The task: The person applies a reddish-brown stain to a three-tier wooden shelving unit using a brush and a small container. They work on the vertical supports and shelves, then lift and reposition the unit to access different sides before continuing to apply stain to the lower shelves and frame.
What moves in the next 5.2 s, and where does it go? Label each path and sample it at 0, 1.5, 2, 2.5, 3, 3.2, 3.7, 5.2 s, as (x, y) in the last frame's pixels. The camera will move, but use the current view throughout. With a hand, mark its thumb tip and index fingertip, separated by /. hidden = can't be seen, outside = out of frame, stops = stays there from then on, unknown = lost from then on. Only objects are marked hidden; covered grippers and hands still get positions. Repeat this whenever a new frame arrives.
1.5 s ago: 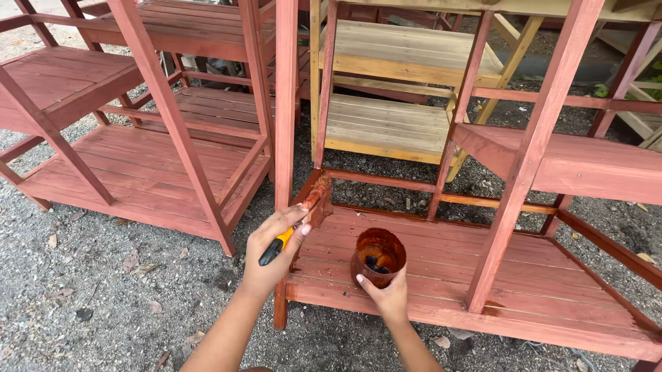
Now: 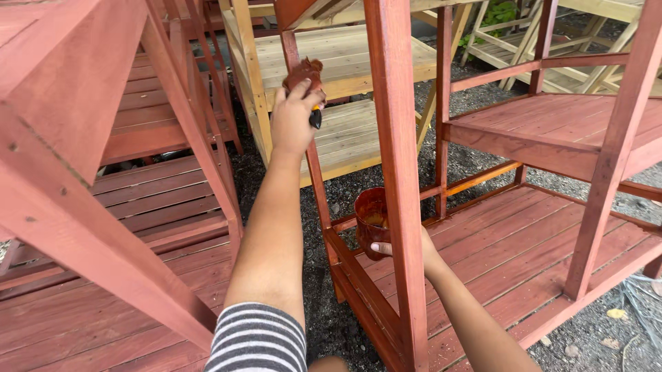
paintbrush with yellow and black handle: (308, 91) (317, 160) (329, 218) (336, 209) (345, 211) (334, 228) (332, 226) (312, 221)
small stain-coated plastic container: (374, 221) (384, 233) (394, 245) (426, 244) (426, 248) (425, 248) (426, 250) (438, 251)
left hand: (312, 114)/(322, 98) (319, 182)/(324, 171) (331, 236)/(334, 225) (340, 217)/(341, 213) (346, 218)/(348, 215) (337, 232)/(339, 227) (336, 229)/(337, 223) (318, 222)/(315, 219)
right hand: (374, 248)/(382, 215) (381, 256)/(409, 210) (390, 268)/(414, 228) (406, 268)/(429, 231) (405, 271)/(430, 233) (402, 270)/(427, 232) (406, 272)/(431, 236) (417, 274)/(443, 241)

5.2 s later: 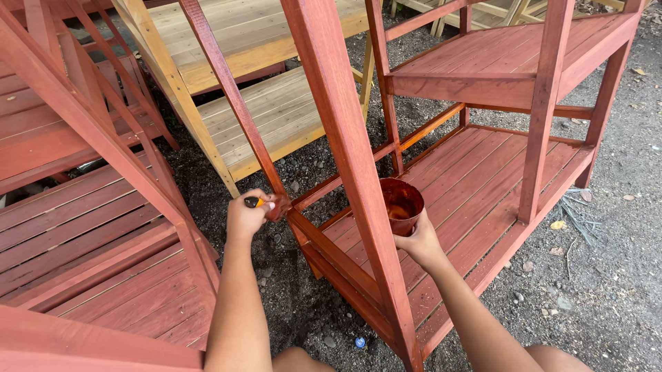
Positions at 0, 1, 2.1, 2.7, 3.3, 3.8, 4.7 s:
paintbrush with yellow and black handle: (267, 205) (302, 221) (436, 279) (500, 304) (484, 327) (478, 320) (420, 246)
small stain-coated plastic container: (398, 208) (404, 219) (420, 279) (456, 304) (461, 310) (439, 289) (433, 230)
left hand: (273, 205)/(270, 202) (307, 224)/(306, 222) (442, 280)/(427, 266) (516, 320)/(510, 301) (484, 341)/(492, 327) (490, 328)/(488, 312) (420, 261)/(388, 237)
right hand: (383, 235)/(402, 197) (397, 245)/(411, 201) (429, 315)/(421, 246) (456, 331)/(443, 268) (465, 347)/(447, 284) (451, 338)/(426, 270) (442, 265)/(419, 191)

